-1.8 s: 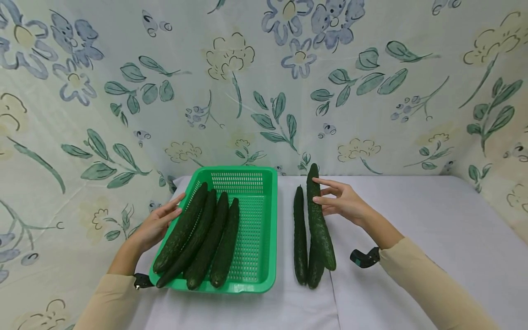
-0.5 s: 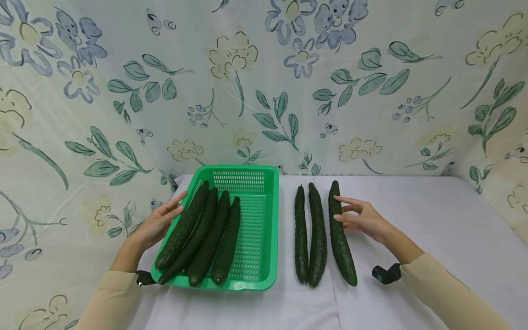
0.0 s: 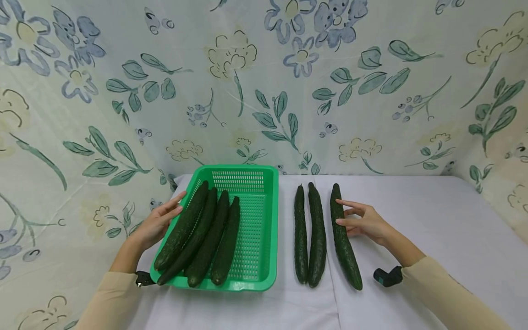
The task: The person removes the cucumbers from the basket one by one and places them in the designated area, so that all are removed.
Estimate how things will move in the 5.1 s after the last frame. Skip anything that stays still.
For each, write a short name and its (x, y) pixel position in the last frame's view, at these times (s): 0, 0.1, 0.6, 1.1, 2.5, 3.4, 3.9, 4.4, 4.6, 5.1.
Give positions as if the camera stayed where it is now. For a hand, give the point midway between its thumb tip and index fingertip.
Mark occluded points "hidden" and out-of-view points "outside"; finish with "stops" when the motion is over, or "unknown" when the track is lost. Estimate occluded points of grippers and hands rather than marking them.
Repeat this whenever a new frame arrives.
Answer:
right hand: (342, 210) (342, 211) (341, 211) (342, 211) (348, 206) (322, 177) (297, 167) (269, 166) (259, 170) (240, 183)

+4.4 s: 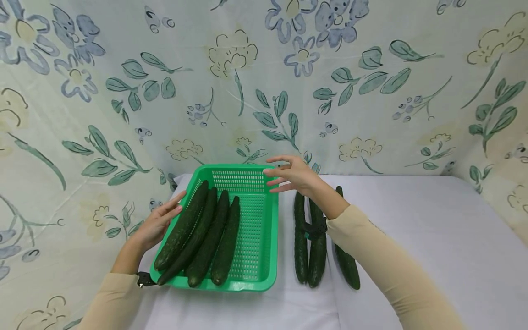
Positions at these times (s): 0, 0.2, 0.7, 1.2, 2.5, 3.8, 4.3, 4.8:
dark green cucumber: (229, 241) (229, 241) (229, 241) (229, 241) (227, 241) (226, 241) (228, 234) (238, 221)
right hand: (270, 166) (260, 170) (240, 183) (233, 194) (230, 218) (228, 218) (230, 207) (240, 191)

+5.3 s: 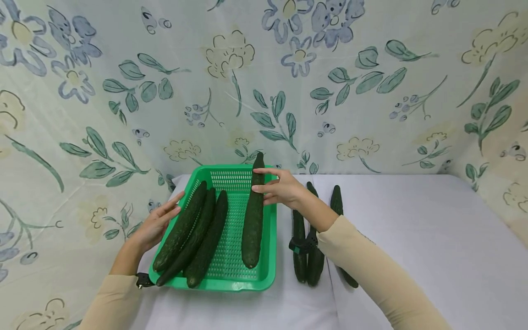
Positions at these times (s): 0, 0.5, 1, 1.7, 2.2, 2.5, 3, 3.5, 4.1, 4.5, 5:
dark green cucumber: (254, 212) (277, 212) (302, 215) (339, 219) (357, 223) (363, 228) (364, 234) stops
right hand: (257, 179) (278, 177) (303, 179) (338, 181) (358, 190) (363, 196) (364, 204) (363, 209) stops

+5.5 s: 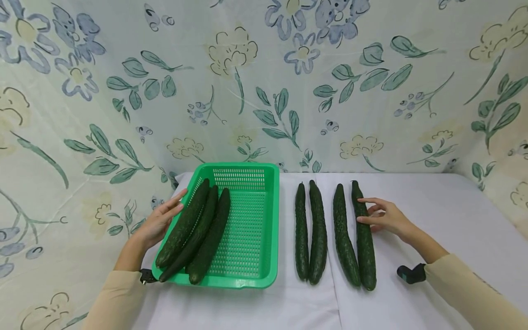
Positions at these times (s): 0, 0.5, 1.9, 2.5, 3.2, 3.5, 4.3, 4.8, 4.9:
right hand: (364, 209) (368, 197) (304, 164) (265, 162) (228, 175) (213, 186) (195, 198) (191, 198) (190, 198)

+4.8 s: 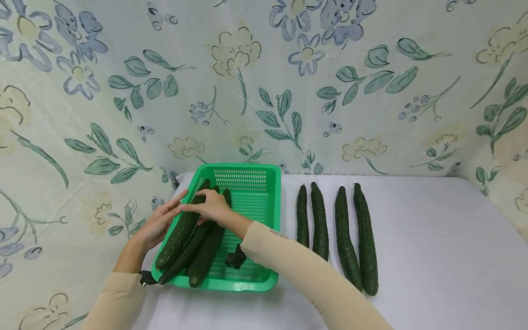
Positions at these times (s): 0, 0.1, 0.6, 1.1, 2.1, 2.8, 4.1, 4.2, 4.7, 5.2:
dark green cucumber: (184, 226) (184, 227) (185, 227) (188, 225) (196, 219) (212, 206) (271, 201) (276, 201) (299, 206) (320, 208)
right hand: (192, 199) (191, 199) (191, 202) (194, 201) (203, 197) (220, 183) (276, 176) (281, 176) (305, 181) (327, 185)

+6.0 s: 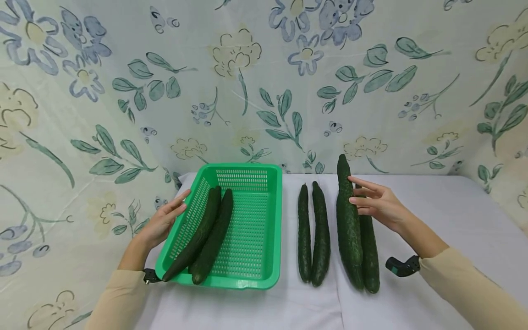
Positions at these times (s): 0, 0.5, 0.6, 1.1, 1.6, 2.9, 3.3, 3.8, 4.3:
dark green cucumber: (349, 210) (361, 215) (363, 217) (377, 223) (387, 229) (391, 237) stops
right hand: (354, 187) (365, 193) (368, 194) (383, 201) (392, 207) (392, 215) (392, 216) stops

